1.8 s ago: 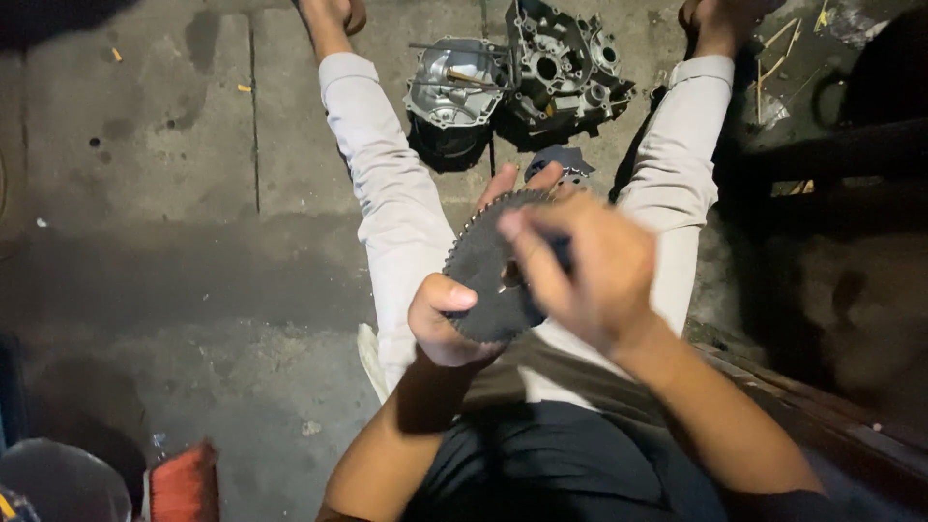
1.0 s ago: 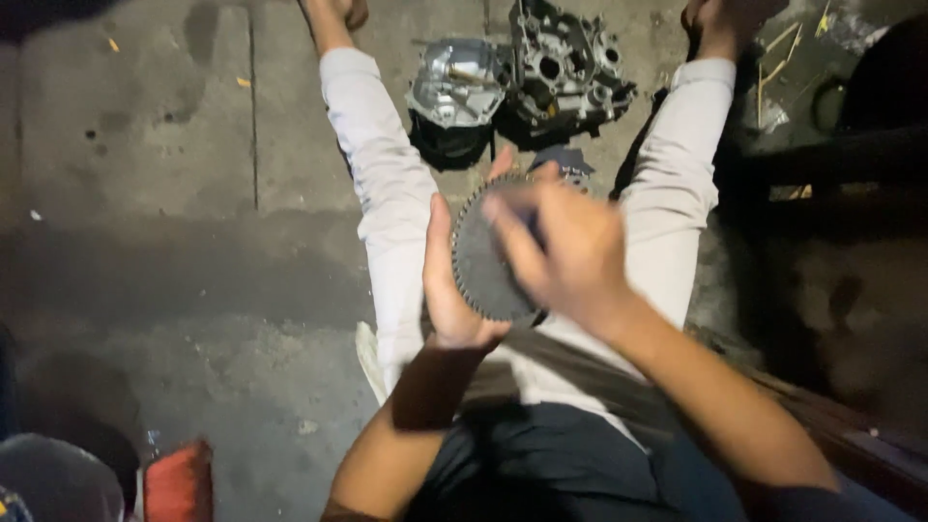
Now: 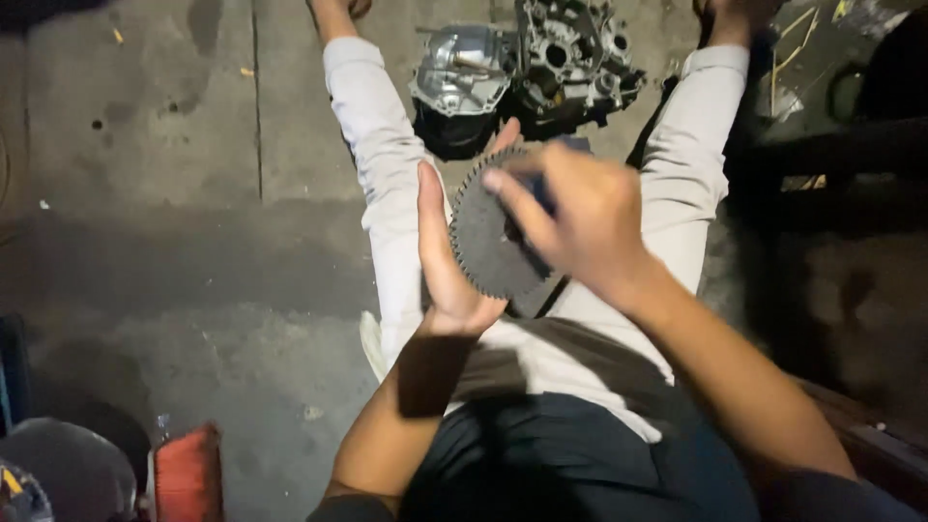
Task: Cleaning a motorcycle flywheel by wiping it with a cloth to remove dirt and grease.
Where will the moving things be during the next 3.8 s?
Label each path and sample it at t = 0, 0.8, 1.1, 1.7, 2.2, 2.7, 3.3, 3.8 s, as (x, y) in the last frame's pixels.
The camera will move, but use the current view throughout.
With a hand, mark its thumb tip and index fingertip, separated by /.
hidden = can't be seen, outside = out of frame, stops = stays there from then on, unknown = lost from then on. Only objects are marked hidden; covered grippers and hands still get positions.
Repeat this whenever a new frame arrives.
large toothed flywheel gear: (508, 225) (506, 225) (507, 228) (505, 226) (501, 221) (496, 215) (460, 210) (423, 253)
dark blue-grey wiping cloth: (536, 190) (534, 214) (541, 205) (534, 200) (532, 203) (532, 209) (534, 270) (532, 228)
left hand: (425, 174)/(521, 133) (428, 170)/(517, 135) (433, 174)/(516, 130) (440, 174)/(523, 138) (432, 172)/(513, 135) (423, 168)/(508, 122) (391, 223)/(408, 119) (326, 272)/(323, 136)
right hand: (491, 196)/(509, 192) (503, 217)/(508, 198) (506, 212)/(514, 193) (510, 191)/(511, 181) (510, 198)/(511, 182) (495, 202)/(499, 191) (499, 251)/(509, 243) (488, 229)/(490, 210)

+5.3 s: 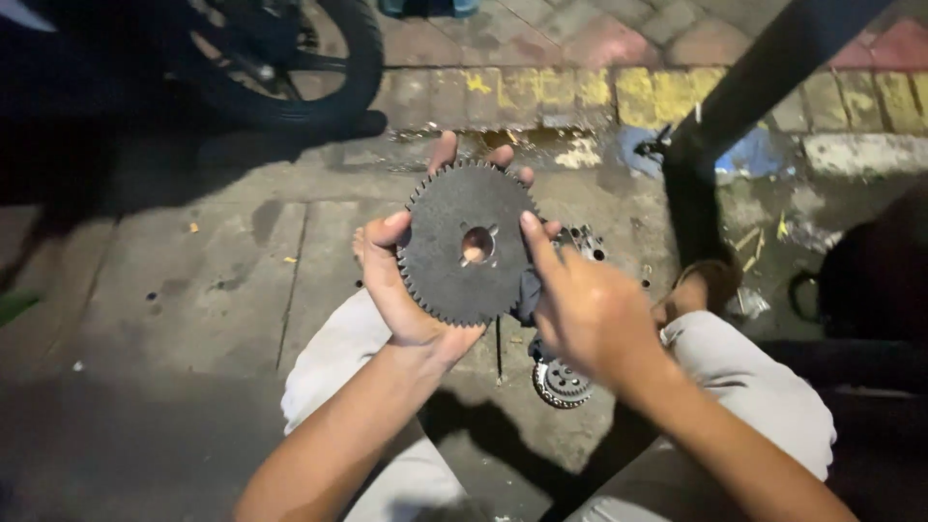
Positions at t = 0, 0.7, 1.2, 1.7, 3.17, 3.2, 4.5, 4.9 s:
large toothed flywheel gear: (471, 244) (514, 251) hidden hidden (568, 286) stops
dark blue-grey wiping cloth: (531, 297) (646, 243) (666, 241) (635, 272) (632, 271) (632, 269) (614, 268) (630, 260)
small silver sprocket with holes: (567, 377) (567, 377) (567, 377) (567, 377) (580, 342) (582, 338) (512, 341) (512, 341)
ragged grey scrap of sheet: (542, 349) (542, 349) (542, 349) (542, 349) (542, 349) (542, 349) (542, 349) (563, 340)
left hand: (400, 224)/(451, 141) (466, 238)/(513, 177) (510, 346)/(507, 324) (497, 373)/(483, 345) (579, 342)/(557, 346) (579, 340)/(559, 342) (538, 362)/(519, 331) (520, 369)/(513, 356)
right hand: (546, 296)/(531, 220) (627, 253)/(660, 208) (658, 241)/(679, 210) (633, 281)/(633, 246) (635, 279)/(639, 257) (634, 279)/(639, 256) (634, 278)/(628, 248) (641, 271)/(632, 247)

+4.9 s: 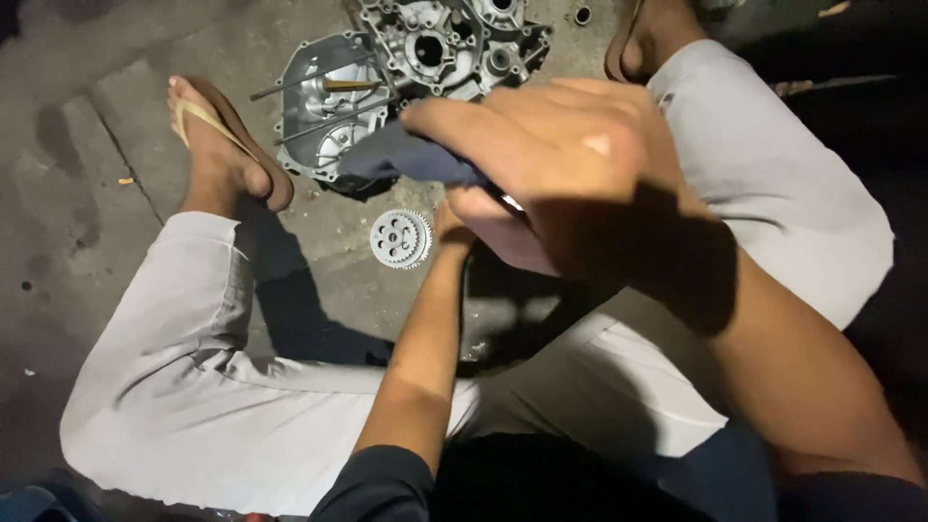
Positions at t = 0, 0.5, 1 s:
dark blue-grey wiping cloth: (413, 157) (424, 92) (567, 0)
ribbed silver metal hub: (485, 223) (478, 239) (380, 465)
ragged grey scrap of sheet: (465, 174) (482, 178) (512, 185)
left hand: (474, 211)/(463, 198) (452, 202)/(449, 199) (422, 196)/(382, 174)
right hand: (436, 182)/(419, 114) (436, 111)/(426, 60) outside

